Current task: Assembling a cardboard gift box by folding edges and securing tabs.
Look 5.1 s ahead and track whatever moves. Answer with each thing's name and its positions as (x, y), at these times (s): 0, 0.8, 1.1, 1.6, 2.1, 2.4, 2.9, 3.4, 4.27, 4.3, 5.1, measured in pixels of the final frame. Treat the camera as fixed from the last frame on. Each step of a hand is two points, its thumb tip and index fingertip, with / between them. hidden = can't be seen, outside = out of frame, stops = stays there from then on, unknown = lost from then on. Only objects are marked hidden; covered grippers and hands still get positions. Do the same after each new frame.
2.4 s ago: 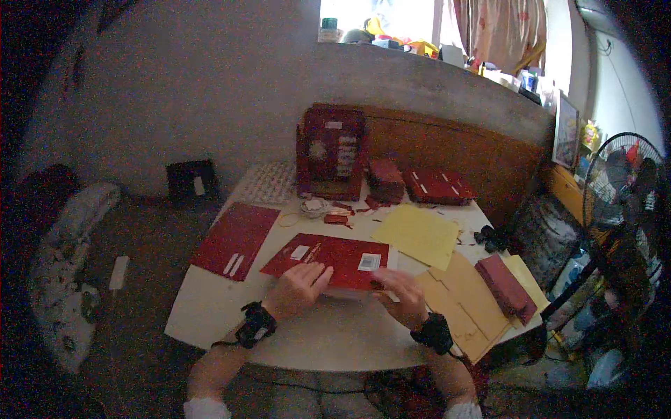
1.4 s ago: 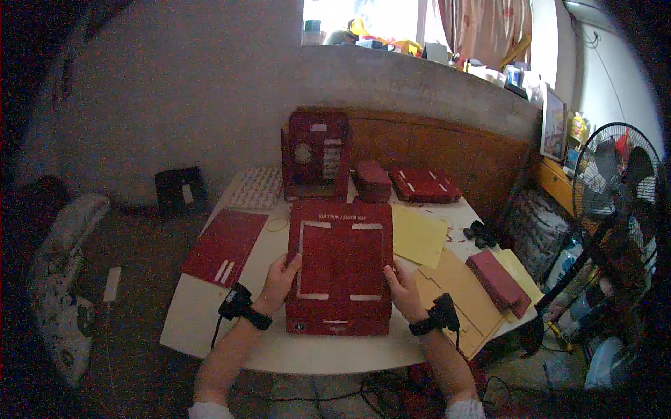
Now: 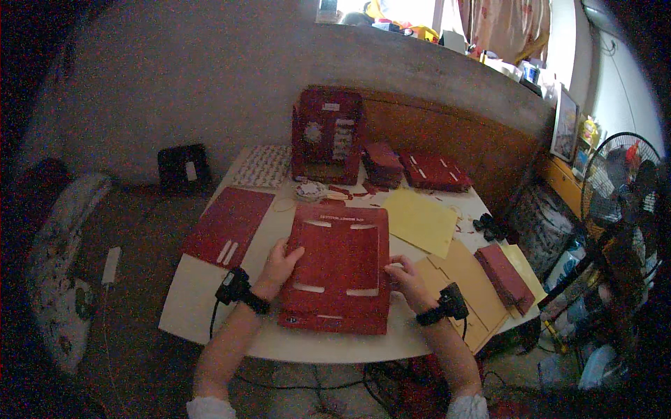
red cardboard gift box with clear window: (337, 268) (326, 299) (331, 287) (329, 249) (319, 247) (317, 245) (317, 250) (319, 252) (312, 261) (312, 262) (318, 266)
left hand: (302, 247)/(299, 235) (320, 258)/(336, 243) (332, 260)/(340, 238) (349, 294)/(354, 271) (341, 293)/(345, 266) (339, 284)/(340, 260) (338, 287)/(349, 264) (339, 286)/(345, 266) (332, 301)/(344, 287) (332, 303)/(344, 288) (334, 310)/(347, 294)
right hand: (386, 265)/(384, 260) (386, 260)/(370, 268) (393, 260)/(383, 260) (374, 277)/(371, 274) (371, 283)/(368, 289) (379, 276)/(379, 267) (376, 280)/(370, 266) (370, 286)/(366, 270) (355, 306)/(352, 290) (355, 306)/(352, 289) (354, 311)/(352, 297)

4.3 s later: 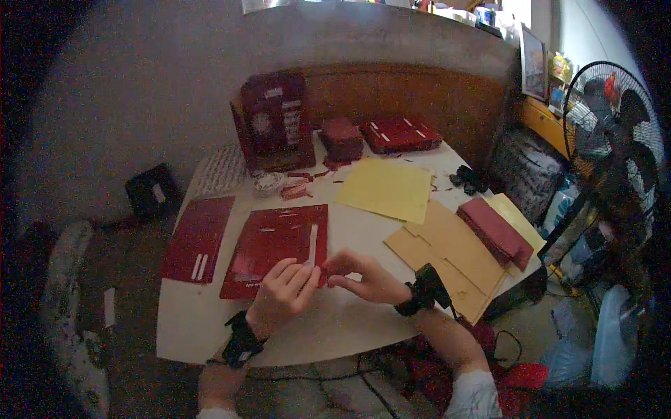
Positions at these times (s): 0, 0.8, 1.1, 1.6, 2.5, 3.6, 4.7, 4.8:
red cardboard gift box with clear window: (279, 249) (285, 252) (285, 252) (284, 247) (308, 218) (303, 219) (299, 228) (305, 237)
left hand: (308, 285)/(315, 269) (311, 293)/(318, 275) (308, 295)/(316, 277) (305, 285)/(312, 269) (273, 238)/(268, 223) (290, 248)/(291, 234) (268, 258)/(273, 246) (267, 269)/(271, 261)
right hand: (330, 285)/(324, 268) (330, 290)/(326, 276) (328, 291)/(326, 277) (336, 282)/(335, 267) (350, 245)/(355, 229) (309, 248)/(302, 240) (337, 264)/(334, 258) (340, 270)/(336, 264)

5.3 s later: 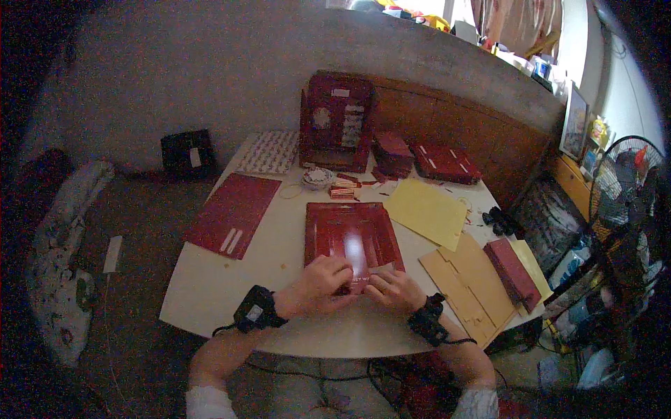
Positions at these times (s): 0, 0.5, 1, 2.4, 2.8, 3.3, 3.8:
red cardboard gift box with clear window: (351, 243) (351, 237) (342, 237) (345, 235) (344, 235) (342, 240) (338, 233)
left hand: (350, 296)/(349, 279) (349, 295)/(352, 276) (347, 292)/(351, 272) (339, 283)/(348, 267) (337, 281)/(348, 268) (344, 282)/(348, 265) (335, 275)/(344, 260)
right hand: (372, 291)/(369, 286) (374, 292)/(371, 289) (375, 287)/(375, 266) (371, 281)/(369, 266) (370, 281)/(369, 269) (367, 283)/(363, 273) (378, 281)/(371, 264)

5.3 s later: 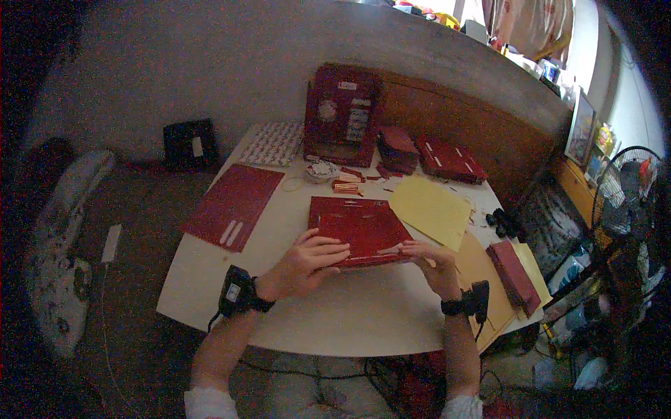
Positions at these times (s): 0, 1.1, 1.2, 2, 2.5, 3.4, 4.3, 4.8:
red cardboard gift box with clear window: (359, 230) (345, 235) (345, 235) (346, 236) (336, 239) (331, 243) (333, 239) (336, 232)
left hand: (333, 270)/(346, 252) (335, 283)/(342, 265) (335, 283)/(341, 265) (342, 287)/(343, 271) (352, 292)/(357, 277) (349, 297)/(354, 278) (344, 292)/(353, 273) (337, 277)/(345, 259)
right hand: (409, 257)/(404, 249) (391, 281)/(383, 265) (386, 283)/(378, 266) (368, 286)/(366, 269) (363, 293)/(367, 280) (364, 300)/(363, 278) (364, 294)/(363, 274) (373, 278)/(371, 259)

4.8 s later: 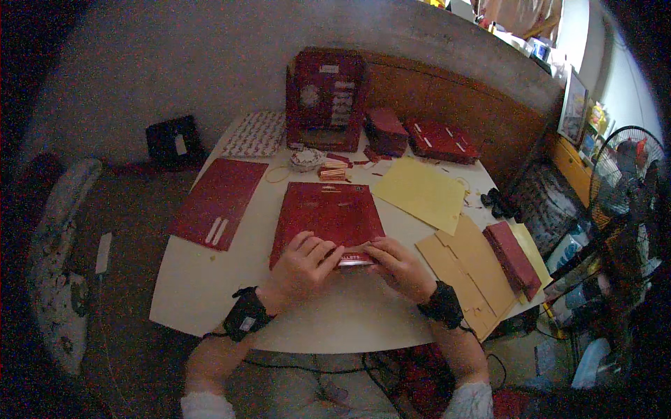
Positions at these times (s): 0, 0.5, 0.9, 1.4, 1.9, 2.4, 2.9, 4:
red cardboard gift box with clear window: (328, 223) (327, 223) (331, 224) (333, 227) (320, 231) (314, 222) (307, 222) (303, 230)
left hand: (333, 269)/(339, 250) (326, 266)/(337, 251) (331, 271)/(338, 260) (333, 275)/(337, 268) (343, 287)/(349, 272) (342, 280)/(350, 252) (345, 270)/(350, 244) (344, 269)/(348, 254)
right hand: (370, 268)/(366, 249) (372, 266)/(368, 251) (371, 275)/(371, 252) (372, 274)/(372, 251) (361, 290)/(356, 267) (363, 277)/(367, 261) (360, 265)/(355, 259) (358, 266)/(354, 254)

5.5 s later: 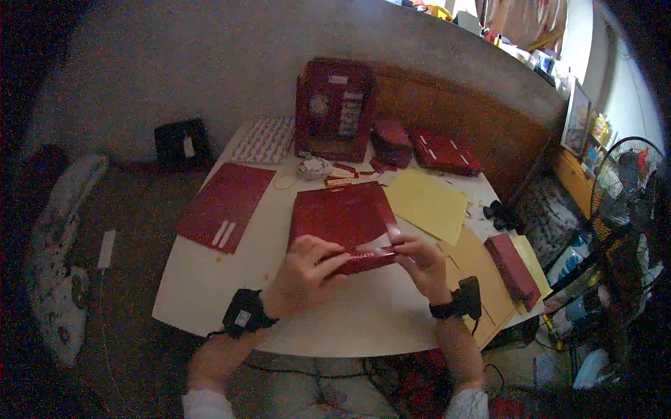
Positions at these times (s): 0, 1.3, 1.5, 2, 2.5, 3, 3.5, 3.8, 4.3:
red cardboard gift box with clear window: (343, 225) (346, 221) (345, 222) (344, 227) (339, 228) (339, 227) (361, 222) stops
left hand: (341, 277)/(347, 257) (337, 269)/(341, 253) (335, 267)/(341, 253) (341, 270)/(342, 254) (348, 278)/(351, 258) (345, 274)/(348, 264) (337, 264)/(335, 244) (331, 255)/(325, 236) (330, 257)/(333, 240)
right hand: (395, 260)/(396, 250) (400, 261)/(399, 253) (399, 262)/(399, 253) (394, 263)/(394, 254) (388, 268)/(388, 260) (385, 272)/(385, 263) (412, 252)/(414, 245) (421, 247)/(423, 241) (425, 244)/(427, 238)

